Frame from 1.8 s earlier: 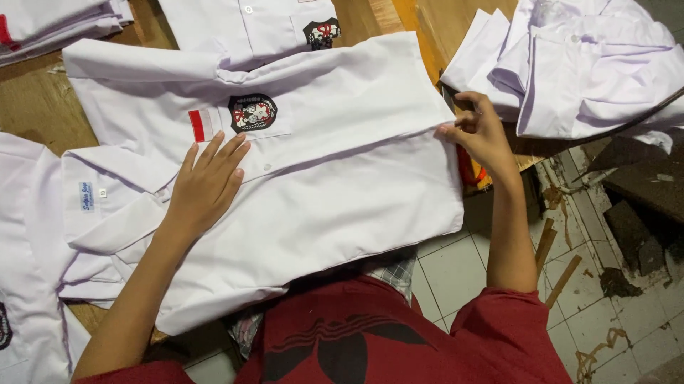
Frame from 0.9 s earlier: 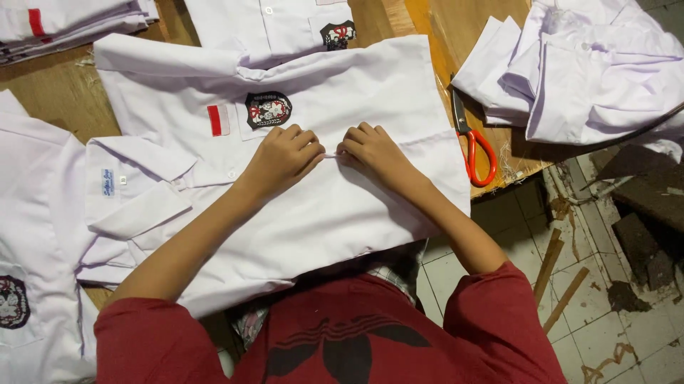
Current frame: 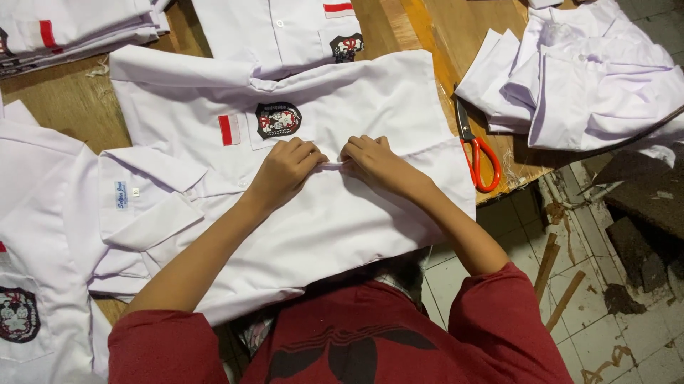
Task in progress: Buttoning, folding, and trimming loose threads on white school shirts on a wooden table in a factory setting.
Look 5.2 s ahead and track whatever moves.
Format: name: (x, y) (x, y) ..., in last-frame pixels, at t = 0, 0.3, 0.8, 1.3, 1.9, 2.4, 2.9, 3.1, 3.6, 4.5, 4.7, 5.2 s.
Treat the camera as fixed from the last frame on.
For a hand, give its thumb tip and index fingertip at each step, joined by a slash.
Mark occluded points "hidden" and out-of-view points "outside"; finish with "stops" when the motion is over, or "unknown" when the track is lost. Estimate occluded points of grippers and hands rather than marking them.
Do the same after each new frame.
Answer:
left hand: (324, 163)/(320, 161) (324, 166)/(320, 162) (324, 165)/(320, 162) (327, 166)/(322, 163) (342, 168)/(338, 157) (340, 162)/(337, 161) (340, 159)/(337, 154) (340, 159)/(340, 153) (341, 158)/(339, 156) (339, 157)/(342, 150) (338, 158)/(337, 154) (340, 161)/(346, 158)
right hand: (346, 171)/(346, 163) (346, 173)/(345, 167) (347, 169)/(348, 163) (347, 169)/(346, 160) (349, 164)/(348, 158) (349, 160)/(347, 156) (350, 153)/(347, 157) (353, 152)/(349, 157) (353, 154)/(349, 158) (349, 153)/(344, 155) (348, 153)/(345, 156) (428, 152)/(428, 144)

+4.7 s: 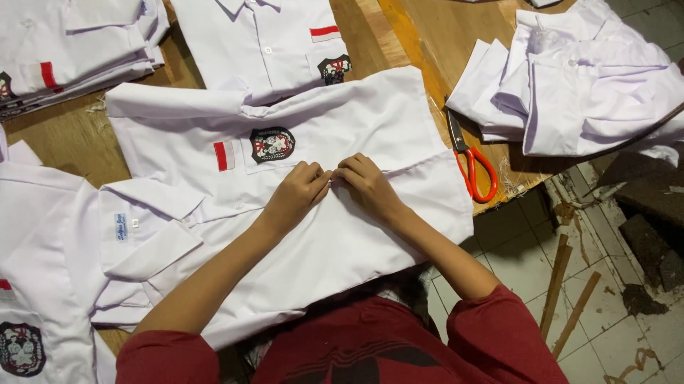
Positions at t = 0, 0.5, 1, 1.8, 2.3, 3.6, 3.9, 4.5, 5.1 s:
white school shirt with badge: (299, 203) (305, 203) (310, 208) (319, 201) (313, 200) (304, 208) (306, 206) stops
left hand: (329, 180)/(329, 177) (332, 184)/(337, 181) (371, 164)/(365, 164) (462, 123)/(460, 121) (411, 163)/(410, 150) (387, 160)/(385, 162) stops
right hand: (339, 175)/(337, 178) (419, 169)/(419, 162) (461, 159)/(457, 148) (462, 159)/(459, 154) (412, 174)/(417, 149) (397, 174)/(396, 165) (395, 171)/(396, 165) stops

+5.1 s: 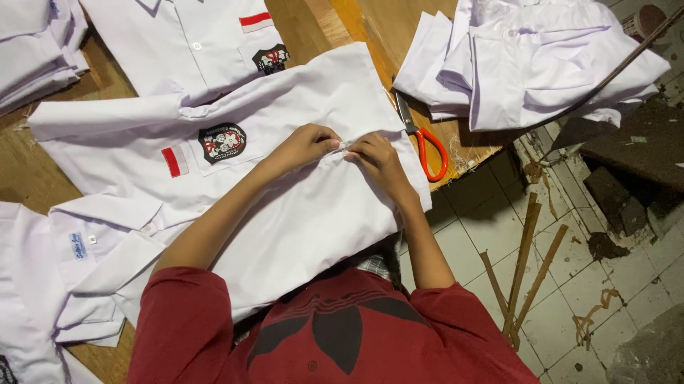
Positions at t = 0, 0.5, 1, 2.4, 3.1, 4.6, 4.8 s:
left hand: (339, 144)/(340, 149) (341, 143)/(341, 147) (341, 151)/(342, 144) (340, 160)/(339, 158) (339, 153)/(332, 150) (319, 175)/(331, 160) (295, 195)/(308, 172)
right hand: (346, 153)/(345, 152) (344, 153)/(345, 153) (344, 153)/(345, 154) (344, 153)/(347, 155) (343, 148)/(343, 153) (367, 161)/(355, 156) (392, 150)/(384, 139)

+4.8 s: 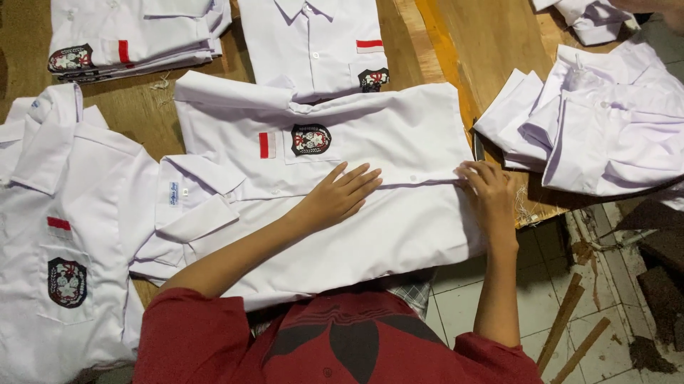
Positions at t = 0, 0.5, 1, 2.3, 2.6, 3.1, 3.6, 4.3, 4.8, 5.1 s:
white school shirt with badge: (326, 194) (330, 196) (331, 197) (328, 193) (327, 195) (326, 196) (321, 195) (325, 186) (332, 183) (334, 178)
left hand: (364, 199)/(382, 182) (332, 211)/(339, 206) (317, 194)/(326, 177) (315, 194)/(323, 176) (314, 194)/(322, 177) (211, 153)/(214, 138) (188, 142)/(177, 125) (173, 103)/(155, 128) (189, 111)/(192, 121) (177, 84)/(171, 110)
right hand: (463, 183)/(459, 170) (479, 187)/(485, 187) (497, 209)/(493, 217) (480, 223)/(482, 241) (484, 224)/(486, 246) (488, 192)/(496, 206) (448, 100)/(455, 112) (472, 68)/(484, 70) (461, 80)/(478, 96) (482, 56)/(488, 73)

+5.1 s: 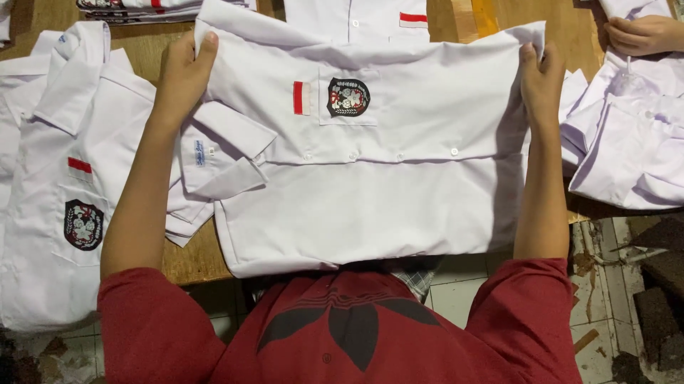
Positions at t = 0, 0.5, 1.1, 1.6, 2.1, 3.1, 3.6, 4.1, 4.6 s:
white school shirt with badge: (358, 155) (358, 111) (359, 94) (366, 125) (356, 163) (349, 166) (352, 161) (357, 165) (329, 173)
right hand: (529, 45)/(533, 64) outside/(608, 5) (591, 94)/(589, 69) (554, 164)/(562, 156) (534, 230)/(510, 222) (516, 135)/(515, 130) (509, 173)/(515, 165) (501, 133)/(505, 119) (452, 70)/(448, 69)

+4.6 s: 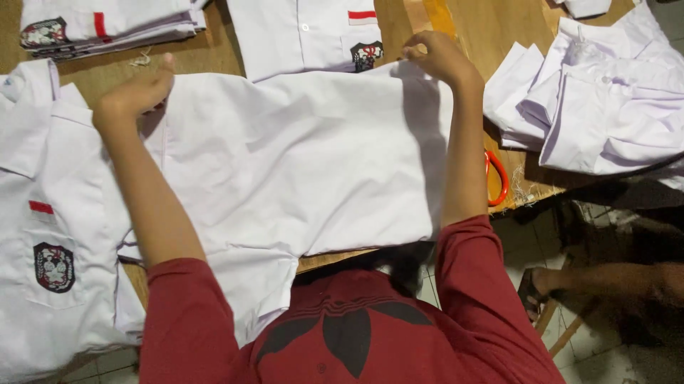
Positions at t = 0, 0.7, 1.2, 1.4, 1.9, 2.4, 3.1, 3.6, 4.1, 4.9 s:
white school shirt with badge: (299, 171) (304, 152) (304, 159) (307, 169) (308, 170) (303, 166) (305, 167) (304, 164) (304, 168) (307, 159)
left hand: (171, 52)/(167, 82) (167, 89)/(158, 41) (150, 91)/(155, 65) (204, 85)/(216, 70) (191, 93)/(223, 61) (230, 79)/(218, 60) (226, 45)/(204, 66) (227, 33)/(236, 32) (227, 18)/(234, 20) (210, 4)/(215, 0)
right hand: (405, 51)/(402, 51) (429, 45)/(438, 46) (452, 80)/(439, 65) (419, 98)/(416, 81) (303, 82)/(301, 86) (302, 68)/(304, 51) (311, 60)/(309, 32) (278, 78)/(272, 23) (248, 113)/(232, 89) (302, 79)/(307, 75)

